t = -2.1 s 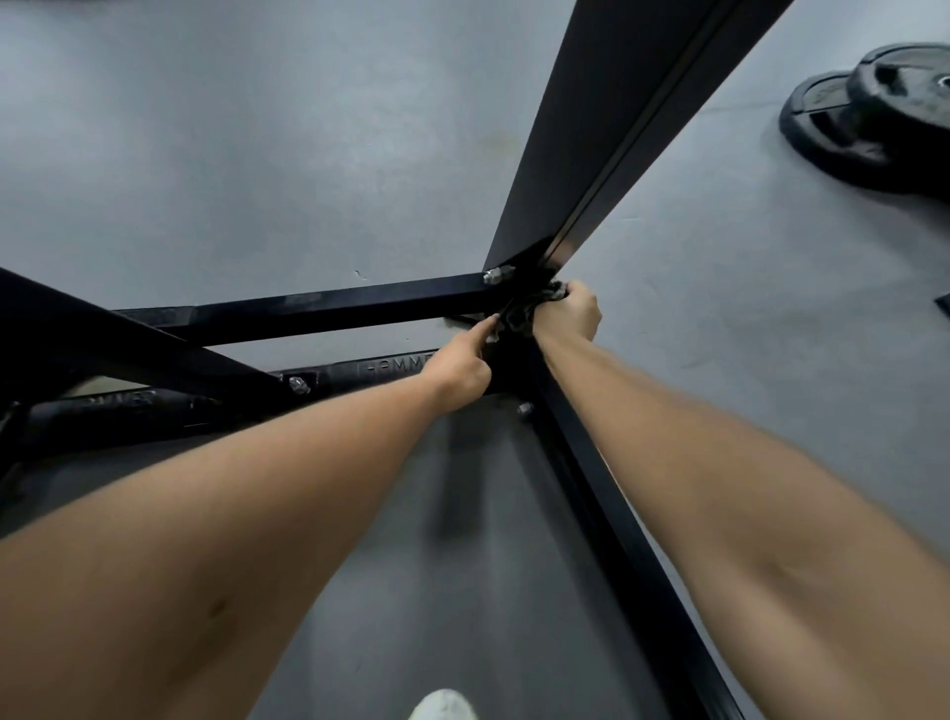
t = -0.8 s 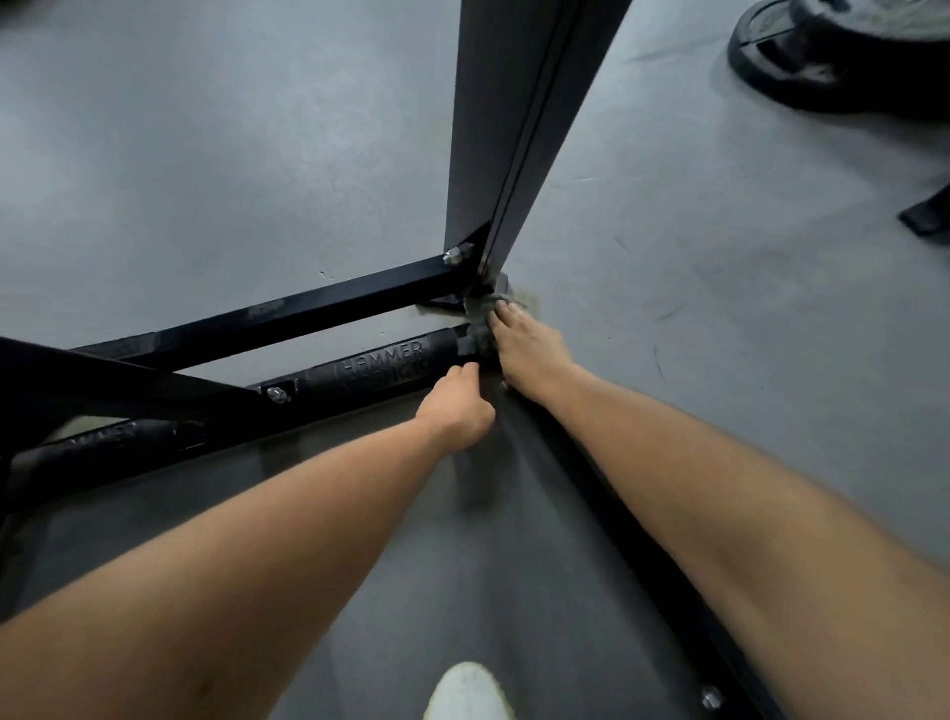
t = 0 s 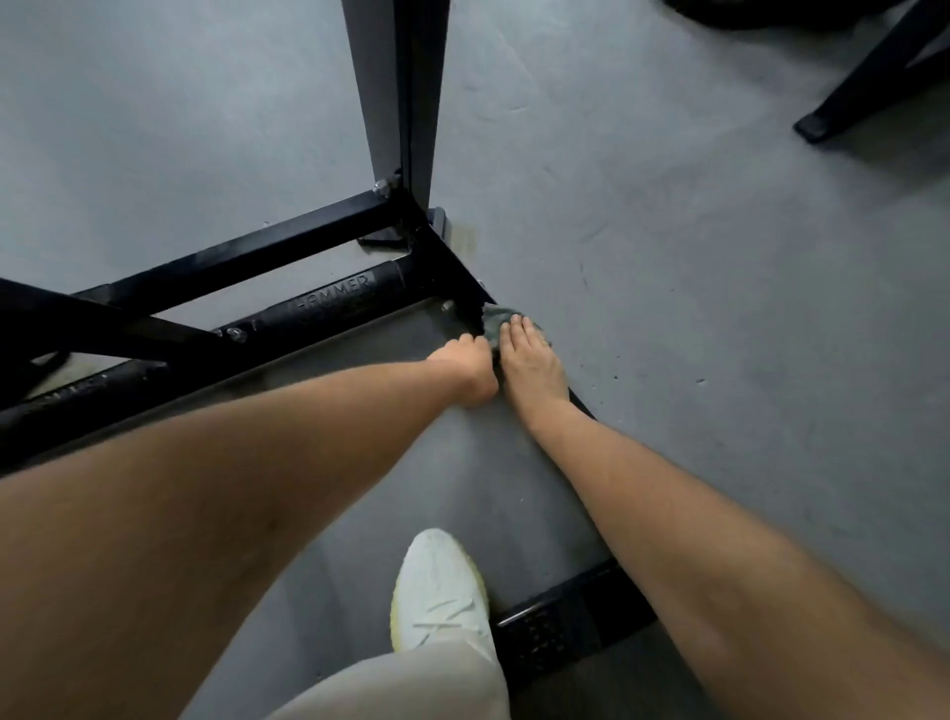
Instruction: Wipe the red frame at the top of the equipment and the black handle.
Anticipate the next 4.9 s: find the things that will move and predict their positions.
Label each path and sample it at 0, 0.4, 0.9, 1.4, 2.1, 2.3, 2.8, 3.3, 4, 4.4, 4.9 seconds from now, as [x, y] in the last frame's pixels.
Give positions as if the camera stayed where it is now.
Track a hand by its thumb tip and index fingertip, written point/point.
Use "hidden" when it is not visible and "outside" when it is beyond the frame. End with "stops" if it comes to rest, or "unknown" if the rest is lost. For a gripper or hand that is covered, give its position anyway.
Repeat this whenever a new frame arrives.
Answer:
gray cleaning cloth: [503, 322] [628, 492] [672, 538] [818, 711] [667, 545] [618, 604] [632, 573] [473, 661] [421, 686] [454, 684] [636, 613]
left hand: [483, 375]/[477, 353] [561, 484]/[601, 432] [591, 551]/[634, 501] [603, 551]/[640, 500] [614, 534]/[639, 490] [607, 549]/[629, 506] [524, 655]/[540, 618] [440, 661]/[461, 648] [357, 678]/[355, 670] [429, 662]/[448, 643] [572, 631]/[577, 617]
right hand: [523, 365]/[515, 330] [672, 587]/[648, 516] [681, 571]/[688, 517] outside [670, 589]/[663, 553] [612, 640]/[613, 606] [643, 607]/[645, 580] [487, 704]/[482, 669] outside/[398, 714] outside/[435, 711] [669, 647]/[661, 613]

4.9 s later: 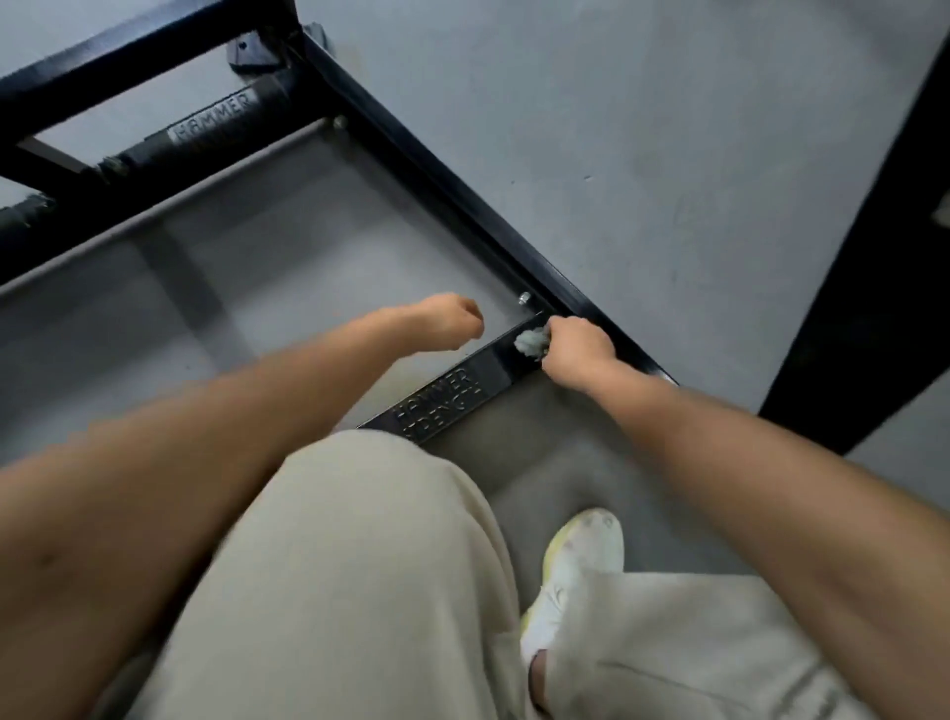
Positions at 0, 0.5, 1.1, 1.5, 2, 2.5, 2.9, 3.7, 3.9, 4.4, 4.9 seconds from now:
gray cleaning cloth: [533, 343] [619, 314] hidden hidden hidden hidden hidden hidden hidden hidden hidden
left hand: [471, 334]/[478, 335] [608, 344]/[618, 290] outside unknown
right hand: [557, 358]/[553, 341] [647, 244]/[593, 268] unknown

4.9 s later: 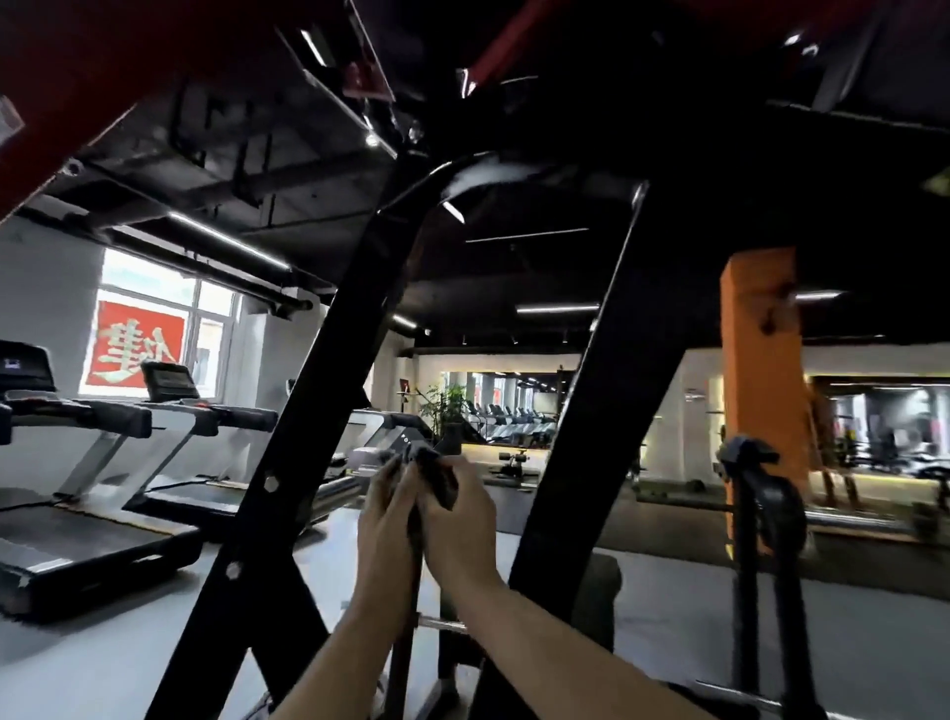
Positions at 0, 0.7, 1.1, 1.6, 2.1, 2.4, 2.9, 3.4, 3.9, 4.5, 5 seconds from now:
gray cleaning cloth: [420, 463] [639, 231] [615, 238] [702, 199] [794, 288] [764, 268] [753, 296] [731, 278] [766, 310] outside outside
left hand: [417, 474]/[422, 462] [629, 187]/[640, 181] [628, 210]/[638, 200] [708, 159]/[712, 146] [744, 214]/[757, 111] [716, 196]/[722, 89] [715, 133]/[697, 71] [751, 37]/[693, 117] [754, 77]/[713, 111] outside outside
right hand: [419, 485]/[415, 466] [736, 290]/[745, 274] [689, 275]/[714, 252] [770, 249]/[762, 225] [826, 242]/[845, 226] [787, 201]/[795, 199] [771, 228]/[765, 236] [733, 238]/[756, 232] [742, 269]/[747, 285] outside outside

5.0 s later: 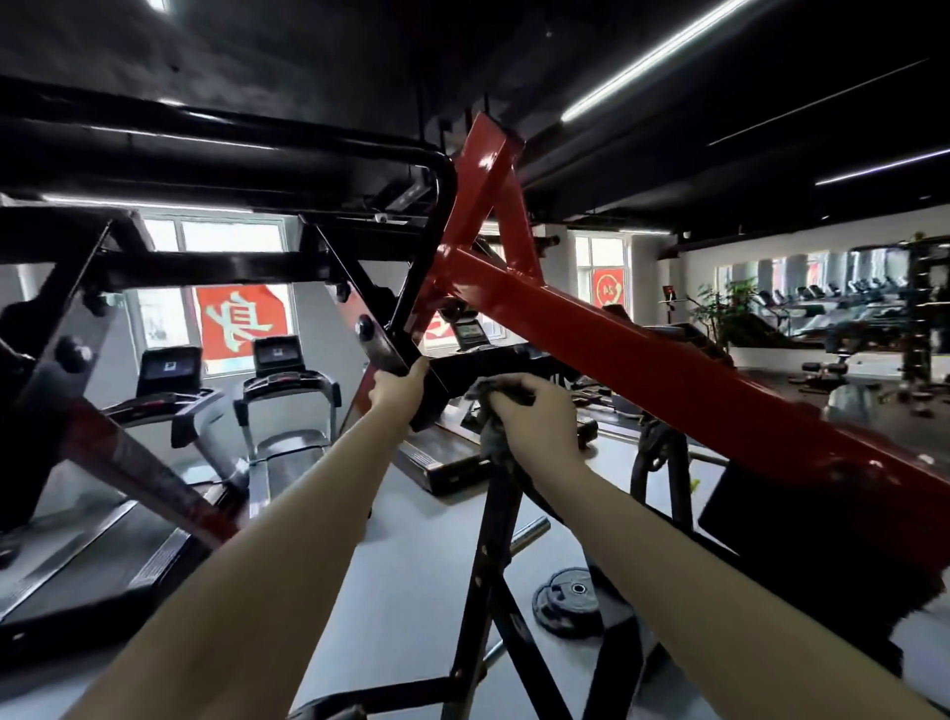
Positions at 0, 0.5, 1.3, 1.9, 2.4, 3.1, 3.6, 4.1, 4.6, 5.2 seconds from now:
gray cleaning cloth: [494, 419] [434, 373] [434, 383] [451, 420] [449, 435] [436, 436] [496, 442] [517, 326] [498, 258] [509, 259]
left hand: [423, 357]/[397, 379] [412, 353]/[385, 376] [425, 351]/[405, 376] [411, 351]/[384, 372] [419, 348]/[378, 368] [413, 350]/[373, 371] [443, 387]/[418, 390] [514, 300]/[517, 295] [495, 253]/[498, 255] [501, 255]/[507, 257]
right hand: [490, 393]/[482, 387] [428, 356]/[421, 356] [443, 367]/[427, 366] [457, 395]/[448, 387] [445, 412]/[446, 415] [434, 422]/[431, 419] [496, 411]/[495, 404] [523, 311]/[515, 295] [571, 279]/[572, 280] [570, 282]/[565, 283]

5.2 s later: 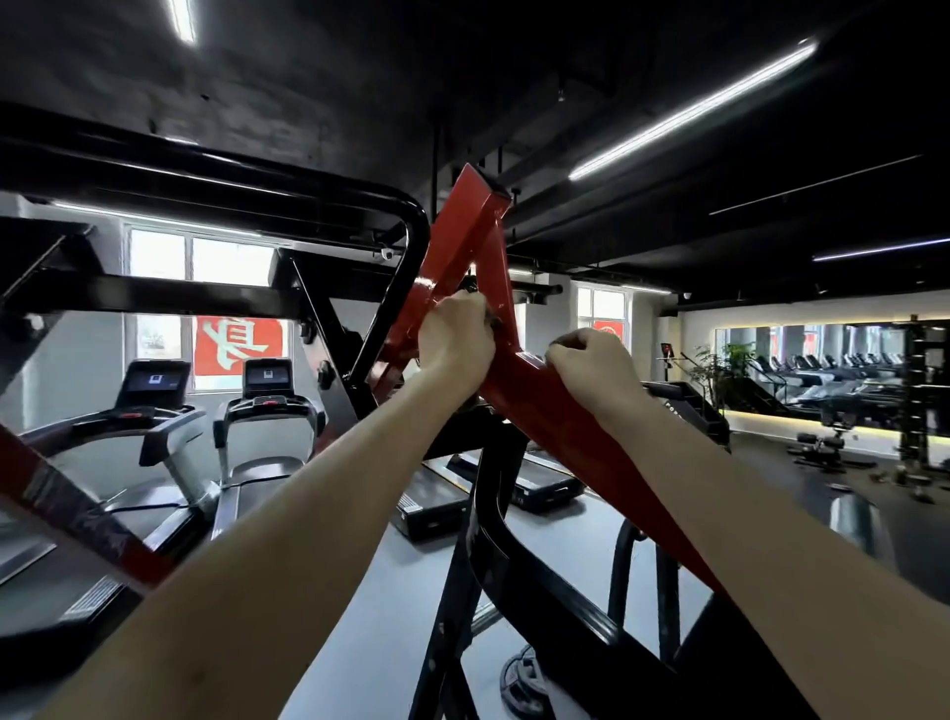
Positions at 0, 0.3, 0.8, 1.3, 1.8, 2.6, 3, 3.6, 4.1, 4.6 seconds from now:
gray cleaning cloth: [487, 318] [518, 341] [520, 344] [922, 464] outside outside [894, 538] [675, 492] [573, 343] [521, 363]
left hand: [478, 313]/[485, 314] [510, 335]/[522, 339] [504, 345]/[520, 340] [874, 390]/[924, 363] outside outside [851, 497]/[856, 496] [648, 465]/[650, 459] [571, 383]/[569, 352] [550, 352]/[543, 384]
right hand: [553, 349]/[548, 349] [558, 349]/[552, 351] [564, 340]/[551, 344] [904, 352]/[867, 373] outside outside [876, 508]/[872, 507] [667, 468]/[670, 459] [574, 347]/[575, 335] [527, 333]/[526, 340]

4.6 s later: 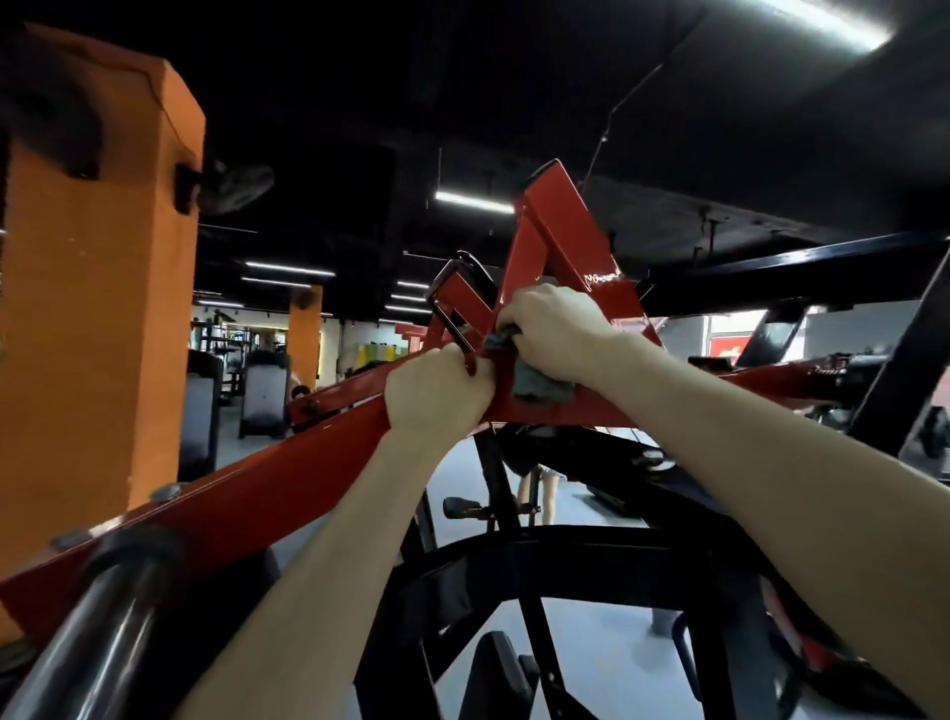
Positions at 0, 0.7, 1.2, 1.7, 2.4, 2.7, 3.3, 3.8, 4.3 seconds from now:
gray cleaning cloth: [531, 368] [507, 376] [591, 342] [579, 333] [540, 371] [564, 371] [561, 379] [737, 460] [770, 509]
left hand: [485, 351]/[462, 382] [485, 348]/[457, 379] [550, 340]/[554, 330] [509, 342]/[522, 318] [441, 398]/[446, 370] [424, 415]/[436, 367] [453, 411]/[453, 379] [708, 427]/[691, 406] [753, 478]/[786, 471]
right hand: [528, 332]/[503, 339] [509, 336]/[484, 338] [590, 301]/[592, 298] [558, 310]/[544, 303] [497, 428]/[488, 418] [496, 399]/[479, 378] [487, 424]/[476, 422] [782, 359]/[769, 390] [849, 380]/[816, 397]

